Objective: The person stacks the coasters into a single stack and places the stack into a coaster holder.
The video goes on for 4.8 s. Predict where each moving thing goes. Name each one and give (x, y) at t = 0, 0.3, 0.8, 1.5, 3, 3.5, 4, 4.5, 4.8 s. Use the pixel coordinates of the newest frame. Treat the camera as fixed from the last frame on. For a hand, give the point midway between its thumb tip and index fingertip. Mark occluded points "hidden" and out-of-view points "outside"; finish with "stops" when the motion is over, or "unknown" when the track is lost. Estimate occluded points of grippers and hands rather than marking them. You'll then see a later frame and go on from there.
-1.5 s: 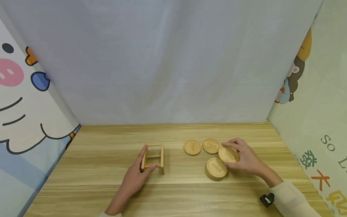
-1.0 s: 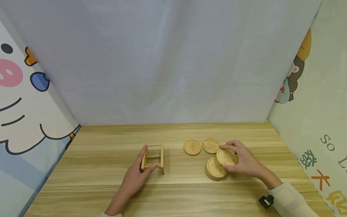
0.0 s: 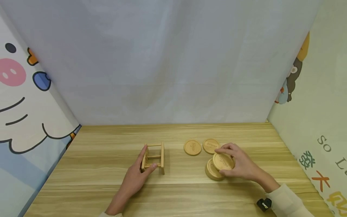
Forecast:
round wooden coaster: (223, 162) (221, 163) (218, 166) stops
right hand: (212, 158) (210, 160) (208, 162) (207, 163) (207, 163) (206, 156) (206, 148) (207, 142) (206, 139)

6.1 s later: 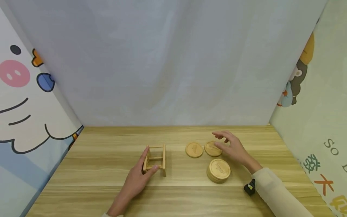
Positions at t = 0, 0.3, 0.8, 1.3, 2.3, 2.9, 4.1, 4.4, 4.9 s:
round wooden coaster: (214, 148) (214, 148) (214, 148) (214, 148) (213, 148) (214, 149) (217, 148) (219, 147) (222, 144)
right hand: (209, 136) (208, 137) (207, 138) (207, 141) (205, 145) (206, 146) (209, 144) (210, 144) (213, 141)

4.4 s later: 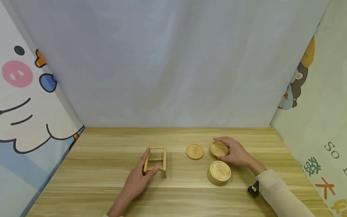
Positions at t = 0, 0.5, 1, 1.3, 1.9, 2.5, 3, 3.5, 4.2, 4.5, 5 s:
round wooden coaster: (220, 148) (222, 146) (223, 148) (222, 150) (222, 155) (223, 158) (222, 161) (222, 165) (221, 168) stops
right hand: (211, 146) (214, 143) (214, 144) (214, 147) (211, 151) (211, 155) (211, 158) (211, 161) (210, 165) stops

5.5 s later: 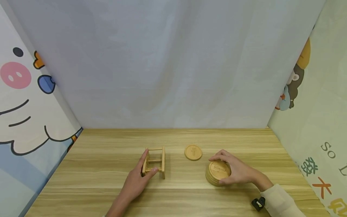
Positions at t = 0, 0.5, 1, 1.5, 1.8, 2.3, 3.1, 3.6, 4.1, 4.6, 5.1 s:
right hand: (209, 167) (209, 167) (208, 167) (206, 163) (203, 158) (201, 151) (193, 146) (190, 145) (188, 145) (187, 145) (185, 146)

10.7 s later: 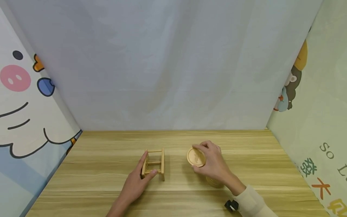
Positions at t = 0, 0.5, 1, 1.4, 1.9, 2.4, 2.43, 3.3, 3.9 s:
round wooden coaster: (197, 157) (200, 159) (203, 160) (205, 161) (208, 162) (210, 163) (211, 163) (215, 164) (218, 166)
right hand: (189, 153) (192, 156) (195, 156) (197, 157) (199, 158) (201, 159) (202, 159) (206, 160) (208, 161)

